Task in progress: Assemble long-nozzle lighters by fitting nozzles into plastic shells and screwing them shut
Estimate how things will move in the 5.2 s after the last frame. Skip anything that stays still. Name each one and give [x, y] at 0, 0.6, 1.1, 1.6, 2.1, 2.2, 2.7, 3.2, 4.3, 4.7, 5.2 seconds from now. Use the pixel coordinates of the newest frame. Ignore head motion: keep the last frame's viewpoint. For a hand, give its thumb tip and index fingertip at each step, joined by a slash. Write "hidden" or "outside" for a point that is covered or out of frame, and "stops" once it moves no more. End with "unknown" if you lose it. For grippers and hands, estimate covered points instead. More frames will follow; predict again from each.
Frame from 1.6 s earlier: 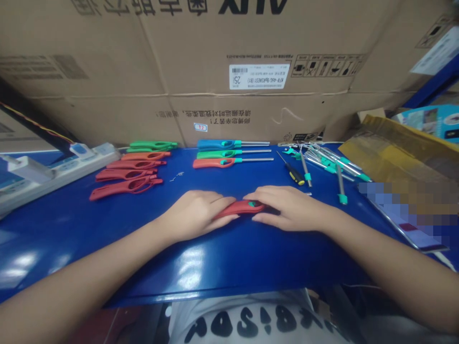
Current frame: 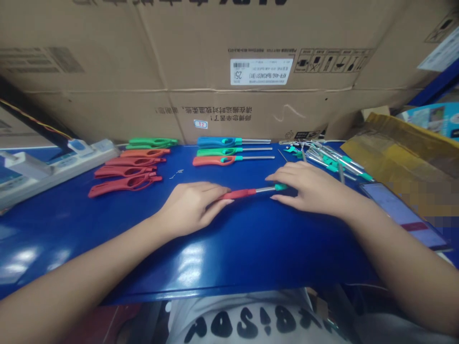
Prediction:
red long-nozzle lighter: [245, 193] [243, 205] [242, 213] [241, 215] [242, 204] [242, 202] [241, 203] [243, 211] [244, 196] [243, 199] [242, 200]
left hand: [229, 204]/[231, 195] [239, 209]/[234, 217] [241, 215]/[234, 226] [239, 216]/[234, 225] [236, 209]/[238, 206] [233, 210]/[235, 204] [234, 209]/[236, 206] [236, 217]/[235, 209] [227, 203]/[230, 193] [226, 205]/[230, 197] [233, 207]/[235, 201]
right hand: [273, 196]/[268, 184] [255, 210]/[256, 205] [254, 219]/[257, 217] [251, 220]/[257, 218] [259, 210]/[253, 202] [262, 207]/[256, 202] [262, 204]/[258, 202] [257, 210]/[258, 215] [253, 205]/[251, 192] [249, 207]/[252, 196] [251, 206]/[244, 197]

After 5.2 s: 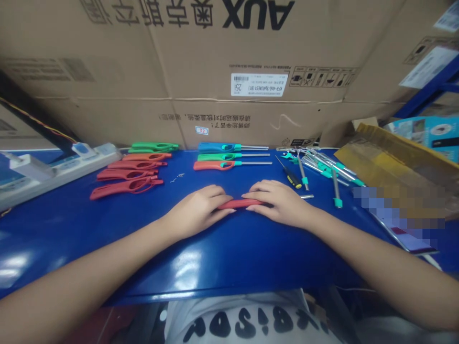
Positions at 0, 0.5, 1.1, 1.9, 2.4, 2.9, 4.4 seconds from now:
red long-nozzle lighter: [241, 204] [249, 203] [251, 207] [251, 208] [263, 208] stops
black and yellow screwdriver: [291, 178] [268, 176] [240, 174] [206, 163] [263, 167] [271, 175] [276, 175]
left hand: [232, 210]/[235, 204] [233, 210]/[237, 197] [234, 217]/[234, 209] [232, 218]/[243, 205] [242, 215]/[245, 199] [240, 215]/[243, 201] [242, 211]/[243, 215]
right hand: [250, 209]/[243, 200] [261, 192]/[259, 184] [236, 174]/[226, 171] [201, 167]/[199, 162] [266, 156]/[271, 160] [269, 156]/[274, 158] [280, 154]/[284, 159]

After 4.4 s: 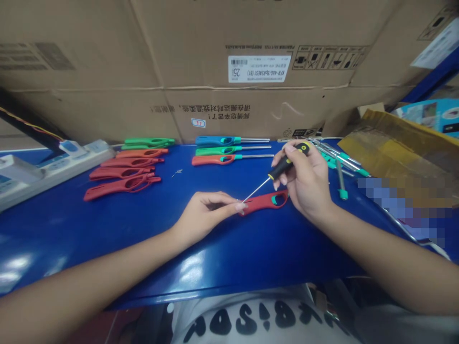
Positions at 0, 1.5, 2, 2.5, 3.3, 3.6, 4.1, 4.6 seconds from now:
red long-nozzle lighter: [267, 202] [253, 205] [261, 203] [257, 203] [259, 211] [260, 212] [267, 211] [256, 207]
black and yellow screwdriver: [280, 168] [271, 188] [276, 166] [266, 176] [260, 181] [269, 187] [256, 183] [236, 180]
left hand: [245, 207]/[246, 211] [250, 228]/[253, 227] [248, 224]/[250, 201] [243, 216]/[250, 202] [246, 224]/[253, 207] [246, 225]/[258, 208] [245, 224]/[256, 207] [238, 217]/[244, 205]
right hand: [285, 145]/[289, 150] [263, 205]/[265, 170] [262, 183]/[281, 140] [253, 197]/[268, 155] [251, 198]/[250, 158] [253, 198]/[249, 162] [254, 184]/[234, 162] [219, 183]/[211, 170]

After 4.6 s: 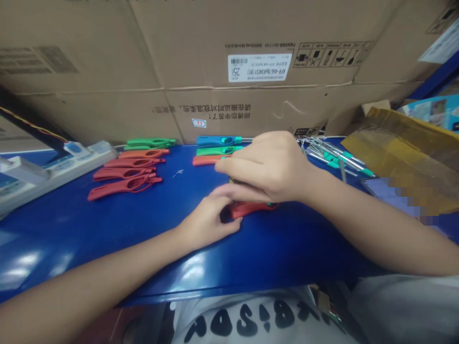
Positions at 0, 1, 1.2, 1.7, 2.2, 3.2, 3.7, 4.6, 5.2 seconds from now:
red long-nozzle lighter: [257, 207] [257, 206] [256, 205] [256, 207] [255, 206] [257, 204] [258, 204] [257, 207] [241, 210]
black and yellow screwdriver: [235, 182] [237, 178] [228, 178] [236, 182] [226, 183] [230, 180] [231, 183] [237, 180] [323, 138]
left hand: [239, 218]/[244, 205] [240, 220]/[247, 202] [240, 220]/[247, 203] [239, 220]/[248, 202] [239, 220]/[247, 205] [242, 221]/[248, 203] [242, 220]/[248, 204] [241, 218]/[243, 207] [203, 226]/[215, 217]
right hand: [217, 185]/[211, 171] [223, 187]/[208, 162] [228, 173]/[207, 161] [229, 187]/[211, 162] [232, 180]/[207, 166] [236, 170]/[213, 163] [235, 173]/[214, 169] [222, 199]/[227, 182] [302, 139]/[301, 144]

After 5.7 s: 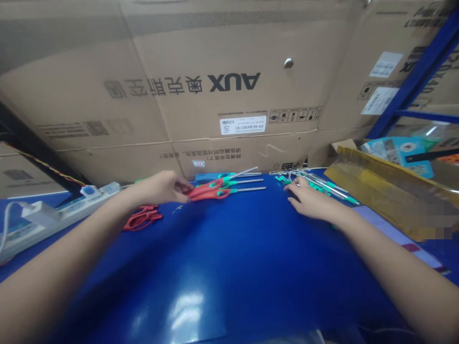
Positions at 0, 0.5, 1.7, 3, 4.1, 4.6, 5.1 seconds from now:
red long-nozzle lighter: [214, 188] [220, 181] stops
green lighter shell half: [154, 182] [154, 182] [158, 183] [230, 234] [235, 225] [238, 224] [234, 225]
green lighter shell half: [154, 180] [154, 180] [158, 181] [231, 230] [241, 237] [246, 245] [238, 243]
left hand: [189, 199]/[194, 196] [200, 189]/[204, 187] [164, 187]/[162, 183] [230, 242]/[233, 222] [224, 232]/[228, 218] [228, 246]/[236, 228] [221, 241]/[235, 228]
right hand: [289, 198]/[285, 193] [292, 201]/[286, 194] [264, 212]/[256, 206] [254, 241]/[255, 236] [260, 219]/[267, 228] [264, 217]/[267, 219] [297, 190]/[301, 193]

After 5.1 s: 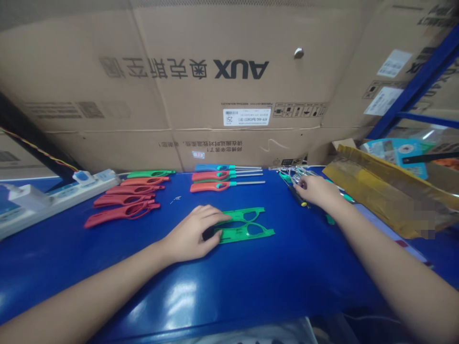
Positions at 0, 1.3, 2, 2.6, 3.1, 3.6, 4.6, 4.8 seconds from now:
green lighter shell half: [240, 215] [240, 215] [240, 215] [218, 210] [222, 209] stops
green lighter shell half: [242, 233] [242, 233] [242, 233] [216, 228] [221, 228] stops
metal nozzle with teal collar: [327, 204] [327, 204] [328, 193] [303, 198] [252, 219] stops
left hand: [220, 232]/[234, 220] [209, 230]/[227, 223] [203, 227]/[222, 221] [190, 223]/[207, 218] [212, 240]/[217, 233] [220, 233]/[224, 222] [223, 219]/[220, 216] [223, 223]/[222, 218]
right hand: [295, 185]/[299, 189] [300, 189]/[303, 190] [322, 175]/[322, 172] [281, 178]/[282, 179] [251, 226]/[247, 222] [252, 227]/[246, 222] [253, 225]/[245, 221] [254, 223]/[245, 222]

